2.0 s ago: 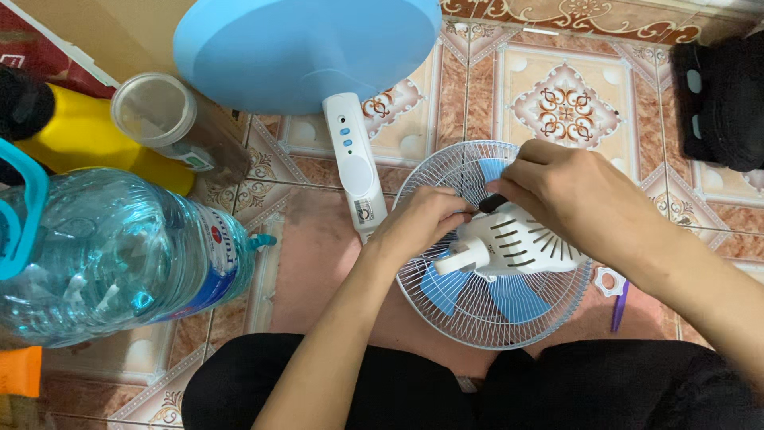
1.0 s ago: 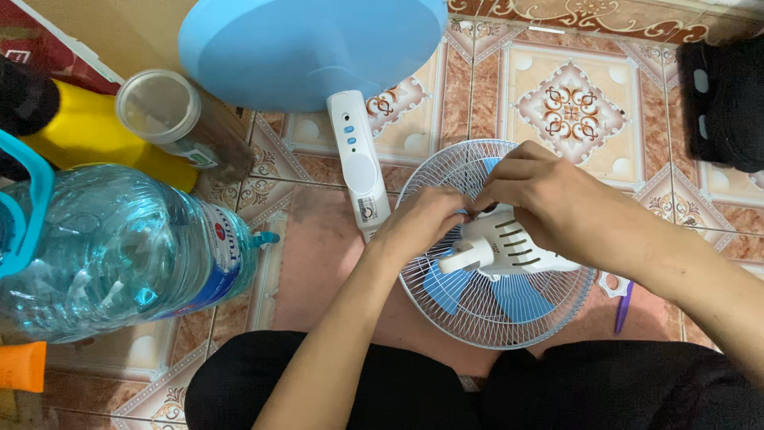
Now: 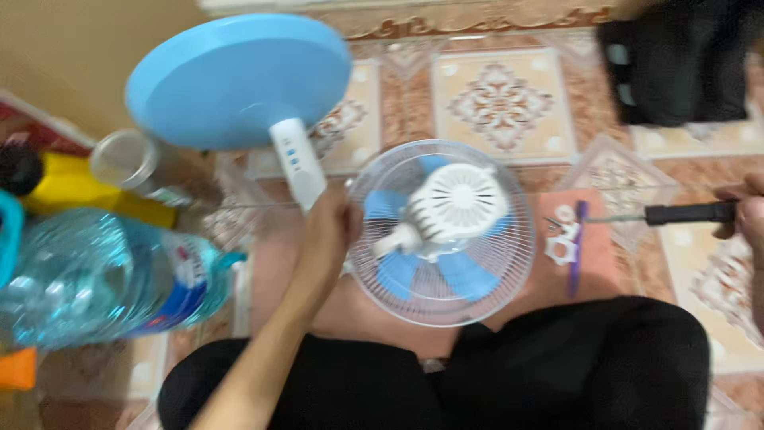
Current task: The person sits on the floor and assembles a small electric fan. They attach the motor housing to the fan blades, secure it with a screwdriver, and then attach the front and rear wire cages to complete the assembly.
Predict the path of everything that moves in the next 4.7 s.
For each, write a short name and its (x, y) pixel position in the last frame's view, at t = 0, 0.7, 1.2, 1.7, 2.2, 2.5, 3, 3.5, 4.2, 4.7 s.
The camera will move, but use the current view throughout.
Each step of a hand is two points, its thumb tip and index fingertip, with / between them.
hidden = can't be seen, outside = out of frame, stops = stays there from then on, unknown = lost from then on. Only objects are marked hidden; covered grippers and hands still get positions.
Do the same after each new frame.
black-handled screwdriver: (671, 215) (717, 245) (697, 244) (667, 142) (625, 138) (617, 163) (550, 193) (598, 193) (517, 279) hidden
fan head with white motor and blue blades: (444, 227) (444, 227) (444, 227) (453, 225) (462, 244) (453, 246) (444, 237) (438, 219) (404, 195) (413, 202)
front wire grille with white badge: hidden hidden hidden hidden hidden hidden hidden (523, 238) (471, 195) (456, 209)
left hand: (349, 207)/(347, 236) (588, 197)/(569, 206) (578, 200)/(573, 199) (507, 261)/(462, 160) (502, 302)/(467, 234) (476, 305)/(457, 221) (487, 270)/(471, 178) (419, 243)/(367, 159) (332, 203)/(341, 183) (313, 206)/(352, 194)
right hand: (743, 191)/(744, 163) (734, 276)/(726, 262) (731, 273)/(725, 260) (694, 127)/(670, 128) (663, 120)/(636, 127) (593, 147)/(587, 145) (519, 187)/(520, 195) (562, 183)/(548, 197) (510, 170)/(463, 186) (569, 180)/(508, 180)

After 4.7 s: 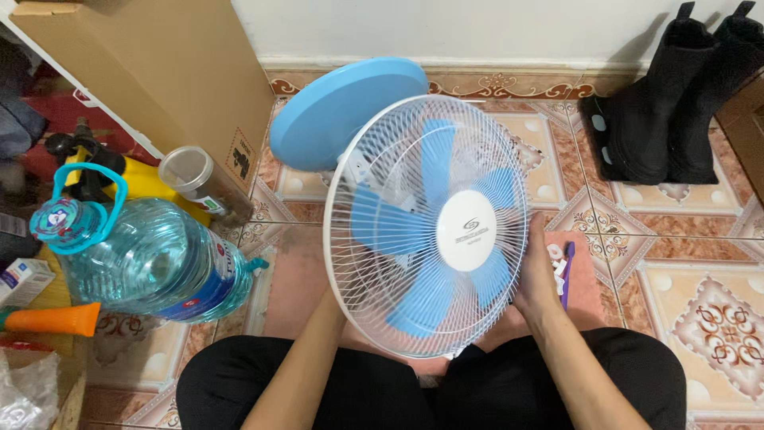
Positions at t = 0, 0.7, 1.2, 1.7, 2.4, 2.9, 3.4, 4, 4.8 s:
fan head with white motor and blue blades: (418, 227) (420, 254) (428, 266) (430, 269) (446, 290) (439, 293) (437, 303) (437, 302) (427, 303)
front wire grille with white badge: (454, 229) (426, 275) (427, 294) (429, 304) (449, 334) (444, 342) (445, 359) (444, 359) (439, 356)
left hand: (337, 214)/(368, 212) (302, 258)/(318, 247) (300, 259)/(319, 252) (323, 244)/(332, 242) (363, 263)/(377, 255) (417, 247)/(428, 242) (418, 259)/(425, 249) (415, 243)/(418, 253) (408, 240)/(418, 240)
right hand: (546, 211)/(500, 213) (547, 264)/(533, 276) (563, 298)/(554, 303) (555, 274)/(535, 284) (486, 250)/(472, 228) (482, 245)/(480, 245) (478, 256)/(476, 258) (484, 252)/(469, 252) (527, 279)/(514, 261)

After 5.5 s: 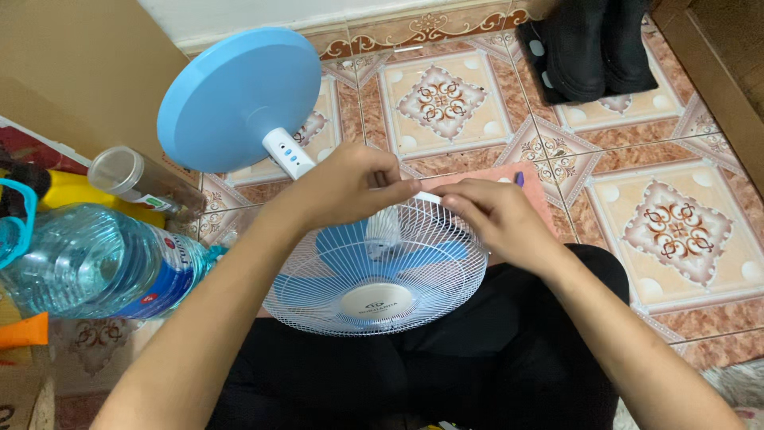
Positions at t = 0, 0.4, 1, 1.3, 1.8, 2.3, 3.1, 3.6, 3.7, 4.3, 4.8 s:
fan head with white motor and blue blades: (376, 257) (368, 258) (369, 256) (368, 254) (375, 258) (386, 242) (394, 229) (395, 233) (393, 233) (399, 232) (400, 237)
front wire grille with white badge: (376, 295) (368, 295) (371, 292) (372, 290) (374, 295) (391, 278) (405, 256) (408, 264) (406, 263) (416, 258) (416, 266)
left hand: (415, 194)/(396, 202) (410, 193)/(403, 196) (408, 199)/(381, 216) (407, 189)/(367, 213) (416, 190)/(379, 210) (259, 178)/(301, 190) (335, 171)/(356, 155) (357, 168)/(368, 171) (350, 167)/(360, 178) (384, 167)/(382, 181) (340, 168)/(372, 176)
right hand: (445, 204)/(428, 197) (473, 238)/(457, 223) (474, 223)/(457, 226) (475, 221)/(456, 221) (441, 211)/(427, 207) (472, 190)/(463, 191) (495, 163)/(485, 185) (503, 174)/(493, 193) (497, 174)/(487, 192) (434, 153)/(419, 157) (436, 159)/(428, 168)

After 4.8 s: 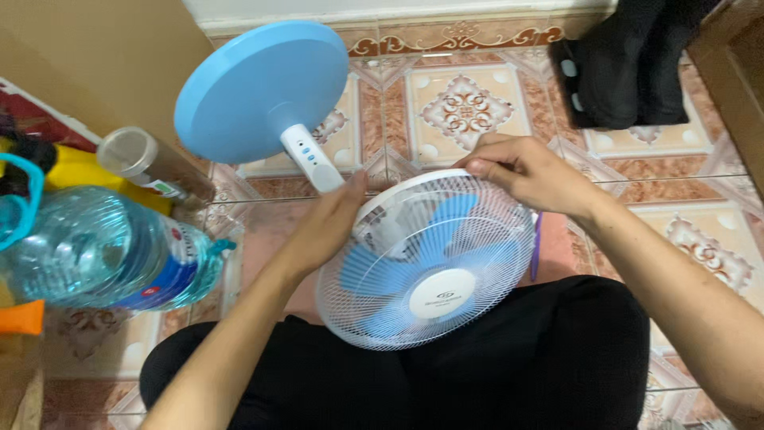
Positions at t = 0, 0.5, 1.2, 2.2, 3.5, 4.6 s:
fan head with white motor and blue blades: (425, 254) (422, 254) (424, 254) (429, 243) (431, 246) (434, 215)
front wire grille with white badge: (439, 287) (437, 285) (440, 286) (446, 270) (456, 265) (459, 207)
left hand: (375, 177)/(401, 187) (373, 218)/(375, 203) (354, 197)/(379, 208) (314, 246)/(324, 238) (348, 315)/(360, 278) (379, 286)/(378, 236)
right hand: (471, 175)/(459, 183) (474, 171)/(461, 177) (478, 170)/(472, 180) (487, 156)/(480, 170) (492, 150)/(485, 171) (505, 151)/(503, 171)

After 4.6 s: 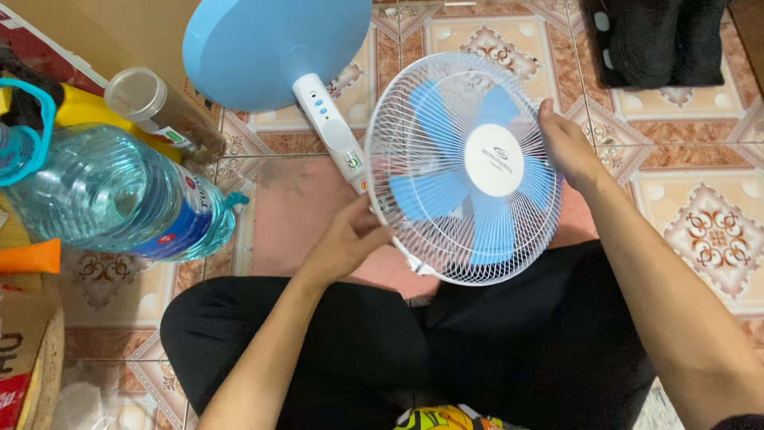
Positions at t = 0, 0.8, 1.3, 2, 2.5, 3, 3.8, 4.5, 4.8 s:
black-handled screwdriver: hidden hidden (461, 202) (497, 202) (482, 202) (461, 201) (634, 212) (728, 219) (731, 232)
fan head with white motor and blue blades: (460, 170) (423, 132) (409, 122) (395, 120) (396, 121) (400, 117) (420, 127) (431, 125) (428, 123)
front wire grille with white badge: (487, 161) (455, 124) (452, 107) (441, 107) (433, 101) (442, 105) (554, 67) (669, 143) (662, 159)
left hand: (403, 238)/(401, 188) (408, 202)/(376, 140) (407, 212)/(380, 150) (401, 204)/(377, 143) (388, 198)/(361, 140) (378, 193)/(349, 142) (380, 195)/(361, 145) (421, 224)/(377, 158) (413, 225)/(382, 174)
right hand: (539, 102)/(531, 127) (515, 99)/(503, 93) (479, 94)/(462, 93) (516, 193)/(517, 180) (393, 184)/(412, 101) (396, 205)/(420, 120) (644, 48)/(646, 4) (712, 196)/(735, 189) (717, 207)/(755, 203)

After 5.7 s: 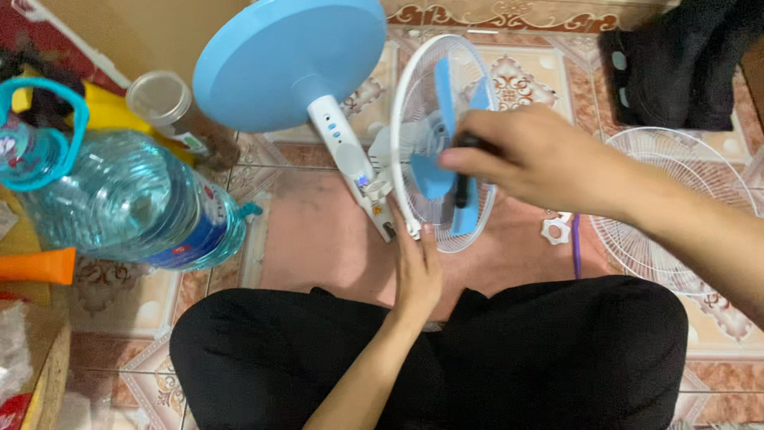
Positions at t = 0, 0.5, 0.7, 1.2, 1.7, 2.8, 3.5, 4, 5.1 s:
black-handled screwdriver: (462, 185) (374, 192) (369, 196) (375, 196) (370, 197) (376, 199) (359, 184) (447, 281) (456, 281)
fan head with white motor and blue blades: (436, 143) (420, 139) (425, 136) (430, 143) (432, 143) (434, 134) (435, 137) (443, 134) (434, 170)
left hand: (427, 231)/(390, 200) (424, 228)/(387, 200) (425, 229)/(386, 203) (421, 231)/(385, 205) (421, 231)/(391, 205) (419, 227)/(389, 205) (417, 227)/(384, 200) (406, 197)/(388, 174) (376, 231)/(361, 228)
right hand: (446, 170)/(467, 170) (367, 179)/(404, 175) (362, 195)/(403, 178) (364, 183)/(393, 178) (393, 183)/(383, 214) (352, 203)/(375, 188) (375, 177)/(375, 195) (455, 280)/(441, 280) (504, 126)/(499, 129)

